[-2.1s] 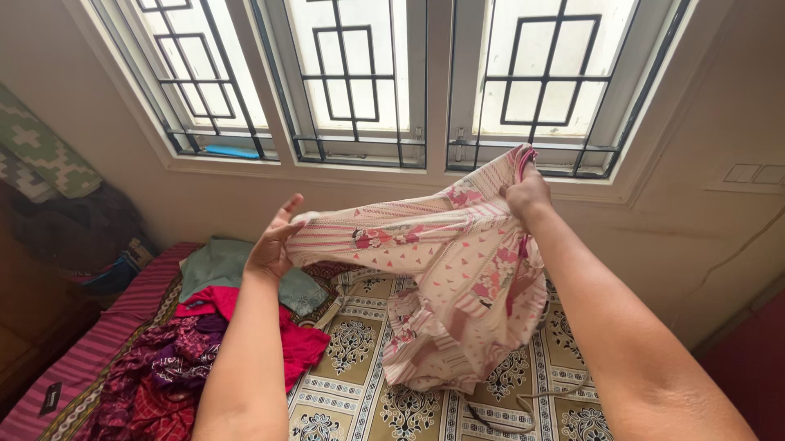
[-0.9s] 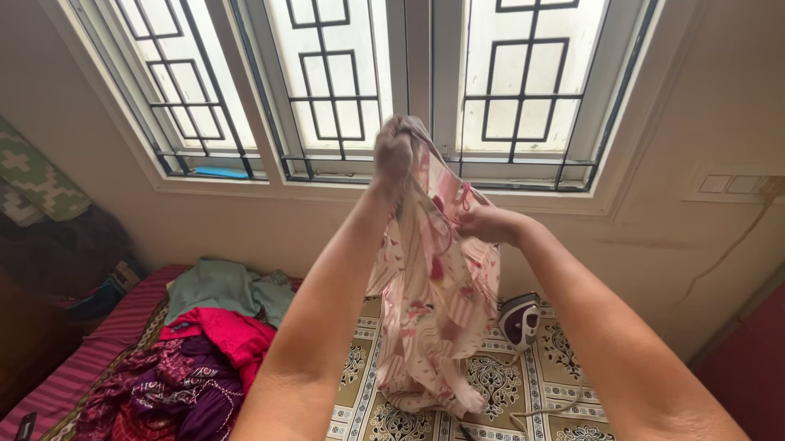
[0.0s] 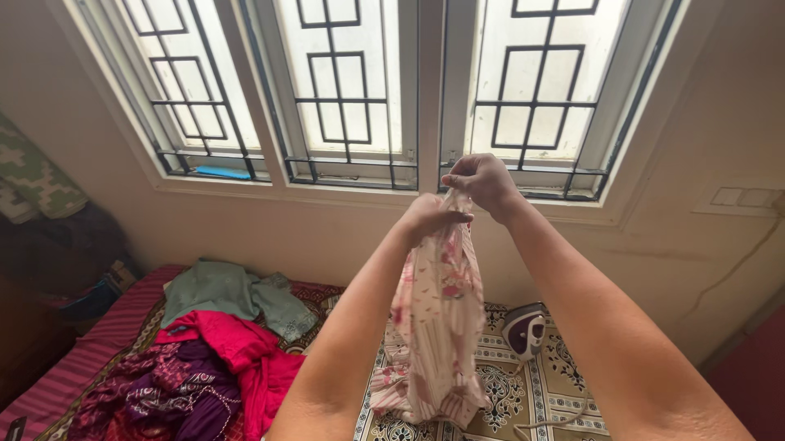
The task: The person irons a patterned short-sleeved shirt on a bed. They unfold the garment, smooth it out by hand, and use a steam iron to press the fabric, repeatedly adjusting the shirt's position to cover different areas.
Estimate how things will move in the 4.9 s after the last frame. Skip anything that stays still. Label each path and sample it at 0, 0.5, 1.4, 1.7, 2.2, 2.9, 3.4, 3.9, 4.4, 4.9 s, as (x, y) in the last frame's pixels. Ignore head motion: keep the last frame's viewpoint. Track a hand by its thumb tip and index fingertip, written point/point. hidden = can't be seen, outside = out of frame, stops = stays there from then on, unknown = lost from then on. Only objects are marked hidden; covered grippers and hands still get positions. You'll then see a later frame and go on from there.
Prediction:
pink and white patterned shirt: (435, 312) (440, 297) (427, 302) (423, 307) (402, 265) (400, 277) (402, 296) (413, 316) (419, 319) (408, 318)
left hand: (466, 214)/(460, 218) (437, 169)/(446, 171) (421, 178)/(436, 181) (374, 211)/(381, 214) (321, 183)/(330, 183) (322, 187)/(332, 185) (377, 199)/(384, 210) (429, 241)/(438, 241) (404, 222)/(407, 228) (380, 206)/(390, 213)
right hand: (443, 179)/(450, 181) (470, 215)/(479, 206) (413, 227)/(414, 203) (446, 228)/(441, 224) (529, 161)/(528, 149) (516, 205)/(497, 182) (570, 214)/(586, 198) (434, 234)/(422, 227) (452, 250)/(436, 246) (444, 270)/(438, 273)

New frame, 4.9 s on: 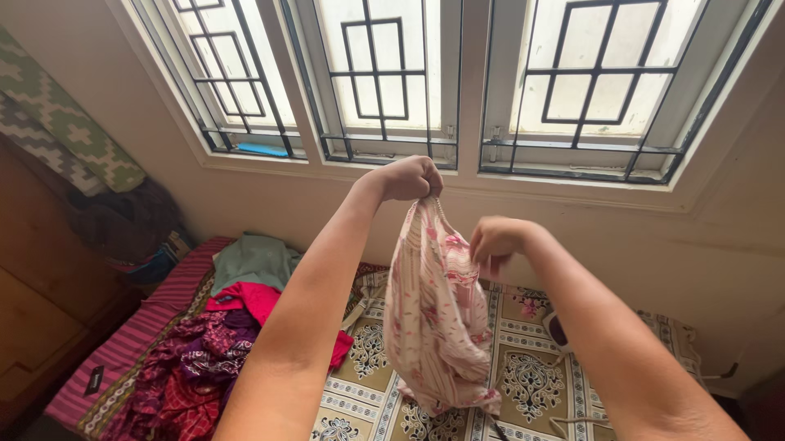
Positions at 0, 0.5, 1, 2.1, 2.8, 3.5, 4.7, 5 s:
pink and white patterned shirt: (438, 312) (440, 317) (449, 268) (478, 293) (464, 276) (469, 251) (443, 387) (429, 396)
left hand: (412, 192)/(422, 201) (434, 201)/(433, 206) (391, 202)/(385, 201) (447, 241)/(440, 198) (413, 221)/(419, 180) (321, 112)/(336, 128) (263, 219)/(265, 202) (256, 209)/(247, 189)
right hand: (480, 262)/(473, 265) (434, 263)/(433, 256) (511, 175)/(499, 167) (505, 145)/(501, 134) (549, 187)/(557, 189) (576, 134)/(581, 127) (634, 260)/(673, 260) (600, 267)/(600, 251)

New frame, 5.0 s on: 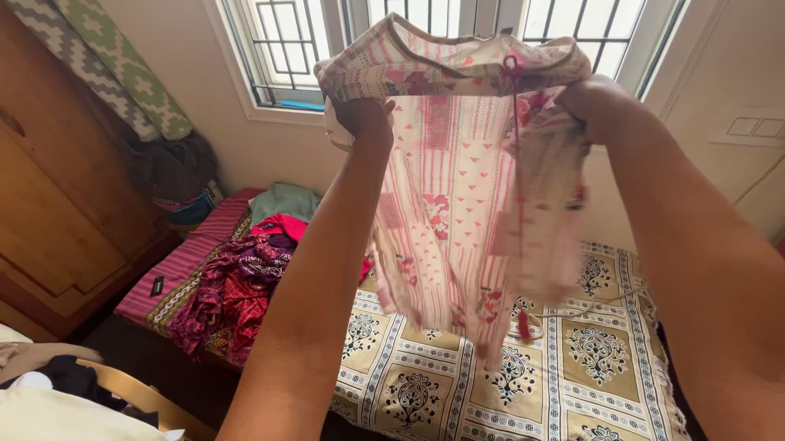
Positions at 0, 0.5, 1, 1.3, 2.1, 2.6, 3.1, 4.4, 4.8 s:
pink and white patterned shirt: (460, 184) (450, 264) (450, 282) (444, 256) (444, 256) (444, 256) (439, 254) (430, 261) (427, 262)
left hand: (357, 90)/(346, 83) (406, 191)/(387, 174) (433, 231)/(403, 216) (455, 243)/(452, 235) (495, 284)/(502, 275) (471, 280)/(470, 270) (411, 295)/(398, 298) (357, 313)/(352, 311) (357, 321)/(350, 319)
right hand: (555, 113)/(556, 107) (502, 188)/(499, 191) (478, 231)/(491, 205) (498, 259)/(499, 253) (514, 299)/(514, 300) (521, 309)/(522, 308) (494, 291)/(492, 298) (465, 335)/(484, 322) (493, 338)/(505, 343)

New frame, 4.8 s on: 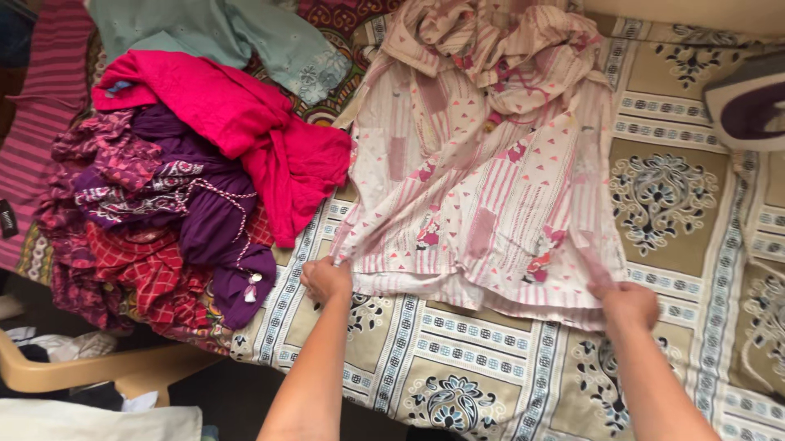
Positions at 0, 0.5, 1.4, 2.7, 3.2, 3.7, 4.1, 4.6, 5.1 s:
pink and white patterned shirt: (478, 172) (487, 174) (539, 141) (780, 171) outside hidden hidden outside outside
left hand: (348, 263)/(335, 259) (348, 265)/(340, 270) (287, 120)/(279, 129) outside outside unknown
right hand: (589, 287)/(609, 290) (604, 312)/(629, 316) outside unknown

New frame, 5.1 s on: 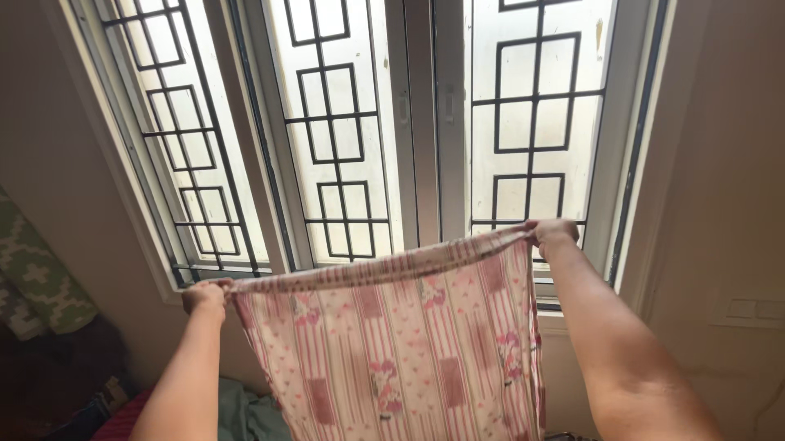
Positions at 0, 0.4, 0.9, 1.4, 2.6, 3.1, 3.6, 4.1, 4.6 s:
pink and white patterned shirt: (399, 349) (386, 257) (394, 323) (396, 417) outside outside stops
left hand: (224, 288)/(223, 285) (209, 167)/(210, 163) (205, 266)/(200, 264) outside outside outside outside outside outside
right hand: (532, 229)/(528, 223) (544, 118)/(533, 110) (534, 216)/(532, 205) (542, 379)/(533, 377) outside outside outside outside outside

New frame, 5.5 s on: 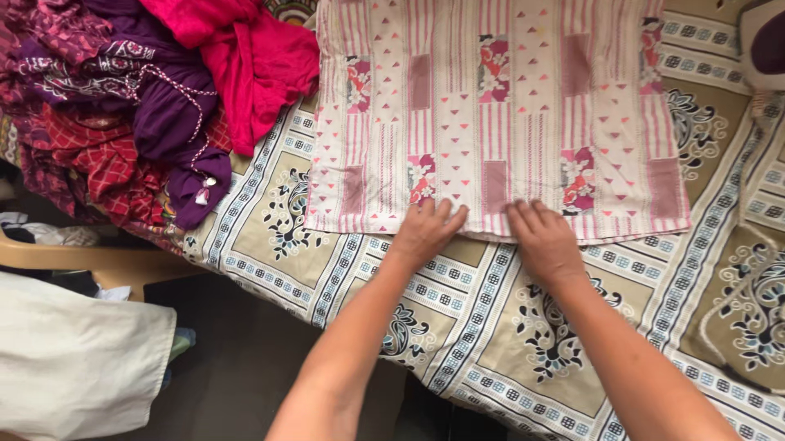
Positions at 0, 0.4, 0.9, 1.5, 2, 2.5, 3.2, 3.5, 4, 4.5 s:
pink and white patterned shirt: (491, 104) (488, 99) (489, 86) (488, 77) stops
purple and white steam iron: (767, 47) (767, 47) (767, 47) (767, 47) (767, 47) (767, 47) (767, 47) outside (586, 181) (576, 182)
left hand: (449, 225)/(461, 207) (434, 247)/(439, 239) (449, 242)/(455, 233) (468, 212)/(470, 187) (489, 162)/(485, 124) (485, 143)/(481, 103) (469, 137)/(459, 106) (507, 148)/(498, 112) (497, 149)/(496, 118) (493, 149)/(492, 117)
right hand: (524, 233)/(512, 204) (509, 249)/(500, 225) (496, 245)/(488, 228) (477, 211)/(481, 184) (502, 159)/(516, 122) (511, 132)/(524, 90) (735, 98)/outside outside (592, 160)/(610, 168) (582, 175)/(591, 196)

